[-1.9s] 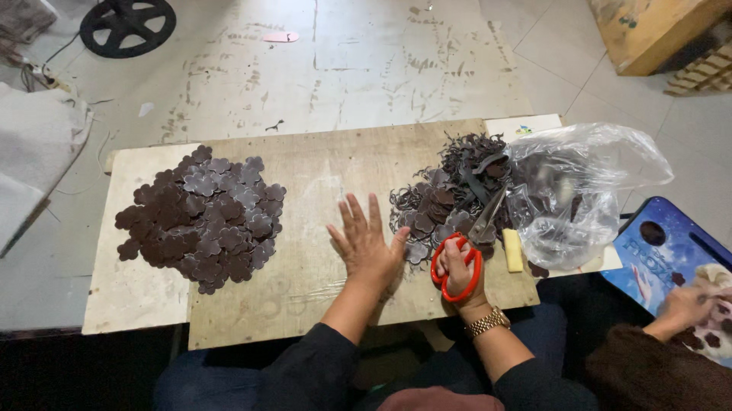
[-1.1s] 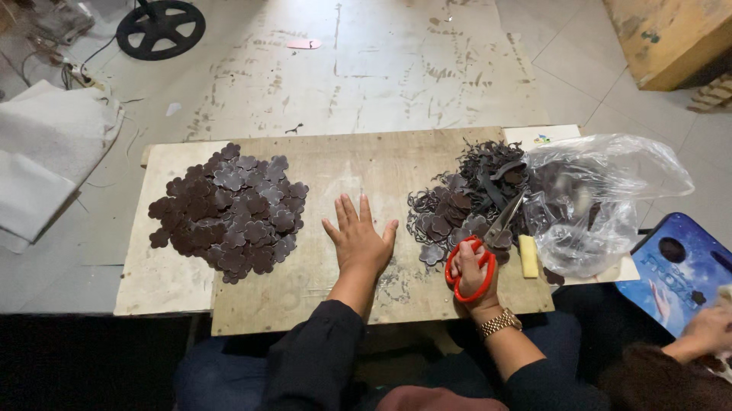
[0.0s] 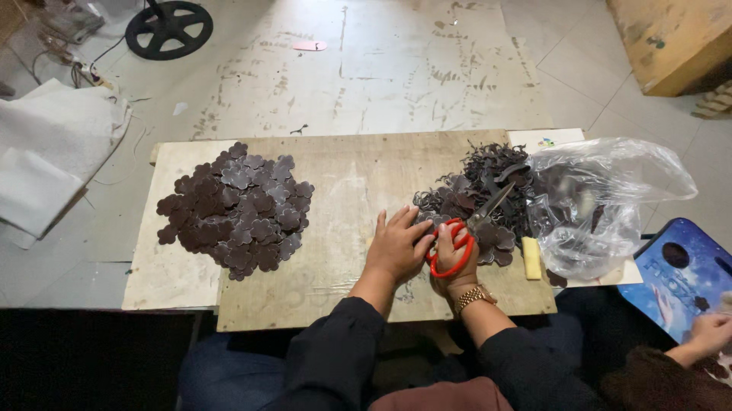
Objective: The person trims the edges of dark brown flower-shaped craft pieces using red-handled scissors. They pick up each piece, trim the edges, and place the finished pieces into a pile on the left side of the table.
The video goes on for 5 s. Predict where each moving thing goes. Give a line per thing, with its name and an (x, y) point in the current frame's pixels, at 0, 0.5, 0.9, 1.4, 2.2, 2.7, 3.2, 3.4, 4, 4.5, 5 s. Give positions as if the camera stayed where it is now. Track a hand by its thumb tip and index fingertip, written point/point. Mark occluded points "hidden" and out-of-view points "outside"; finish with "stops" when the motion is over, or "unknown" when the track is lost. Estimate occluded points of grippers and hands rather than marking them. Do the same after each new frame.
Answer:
red-handled scissors: (469, 226) (466, 226) (467, 226) (468, 236) (466, 244) (474, 243) (483, 245) (482, 244) (476, 242) stops
dark brown flower-shaped piece: hidden hidden hidden hidden hidden hidden hidden (465, 200) (403, 227) (387, 230) (388, 227)
dark brown flower-shaped piece: hidden hidden hidden (416, 223) (414, 241) hidden hidden hidden hidden (414, 242) (414, 242)
left hand: (431, 238)/(429, 222) (425, 233)/(430, 223) (422, 232)/(422, 228) (408, 218)/(405, 212) (417, 252)/(403, 222) (434, 239)/(403, 206) (473, 202)/(457, 187) (470, 209)/(459, 191) (397, 233)/(399, 225) (395, 238)/(383, 222) (395, 236)/(383, 214)
right hand: (440, 217)/(438, 231) (440, 217)/(436, 234) (439, 220)/(434, 236) (443, 233)/(440, 241) (439, 240)/(437, 251) (446, 235)/(443, 244) (458, 232)/(452, 243) (456, 233)/(450, 245) (450, 233)/(446, 246) stops

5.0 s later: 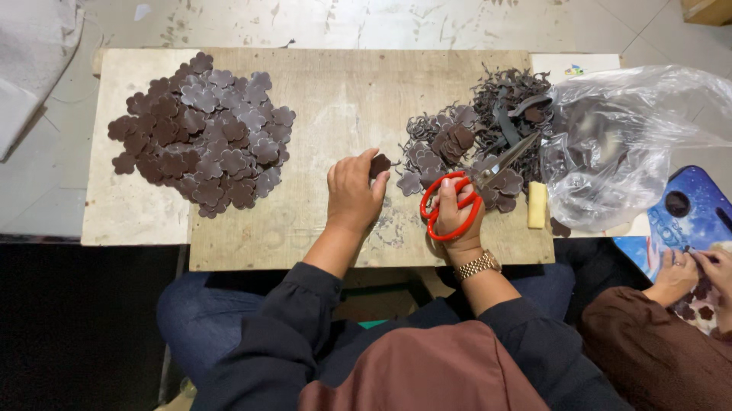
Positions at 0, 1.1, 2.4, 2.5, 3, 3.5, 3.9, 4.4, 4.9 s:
red-handled scissors: (474, 183) (471, 183) (480, 192) (479, 193) (465, 203) (441, 229) stops
dark brown flower-shaped piece: (380, 164) (381, 165) (410, 121) (406, 121) (420, 139) (426, 152) (436, 156) (423, 155) (424, 157)
left hand: (387, 175)/(375, 149) (382, 169)/(376, 164) (406, 118)/(414, 113) (403, 123)/(408, 113) (402, 152)/(407, 142) (410, 159)/(414, 157) (405, 163)/(420, 153) (414, 168)/(414, 165) (419, 169)/(416, 175)
right hand: (445, 174)/(440, 184) (443, 175)/(439, 184) (456, 176)/(443, 186) (449, 180)/(440, 186) (435, 239)/(422, 199) (407, 275)/(395, 223) (416, 264)/(392, 230) (418, 269)/(401, 223) (440, 264)/(398, 234)

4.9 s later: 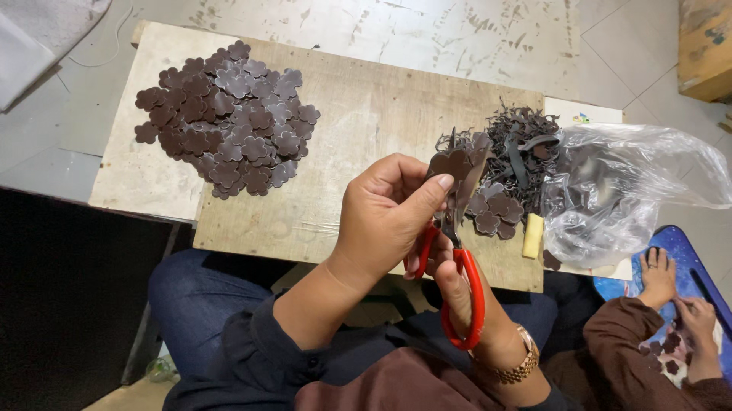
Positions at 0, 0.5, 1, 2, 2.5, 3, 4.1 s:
dark brown flower-shaped piece: (450, 170) (449, 168) (446, 168) (435, 162) (432, 164) (439, 170) (433, 172)
left hand: (444, 180)/(439, 186) (443, 180)/(438, 188) (441, 179)/(434, 189) (431, 177)/(425, 181) (428, 178)/(423, 177) (434, 184)/(428, 188) (430, 181)/(429, 178)
right hand: (451, 270)/(408, 239) (459, 262)/(406, 231) (453, 261)/(407, 227) (447, 241)/(415, 250) (443, 242)/(417, 254) (444, 249)/(415, 249) (445, 249)/(416, 253)

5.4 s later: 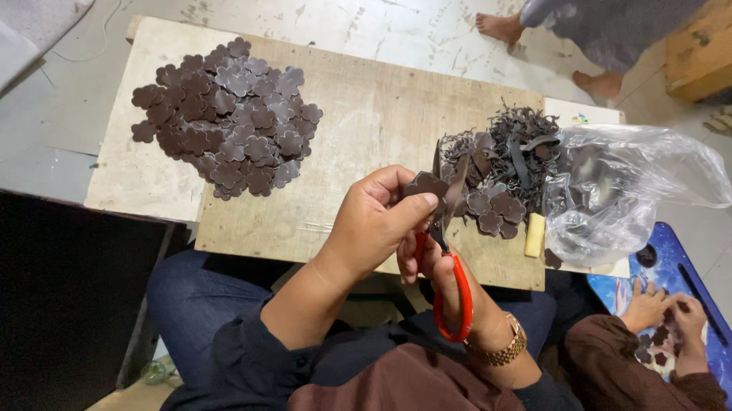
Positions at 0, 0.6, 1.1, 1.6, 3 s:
dark brown flower-shaped piece: (427, 191) (432, 195) (430, 198) (439, 203) (441, 198)
left hand: (427, 198)/(426, 202) (435, 197)/(435, 197) (436, 197)/(436, 193) (437, 199)/(437, 204) (441, 189)/(438, 194)
right hand: (449, 258)/(404, 251) (458, 264)/(416, 258) (457, 262)/(417, 263) (457, 257)/(410, 256) (453, 249)/(408, 243)

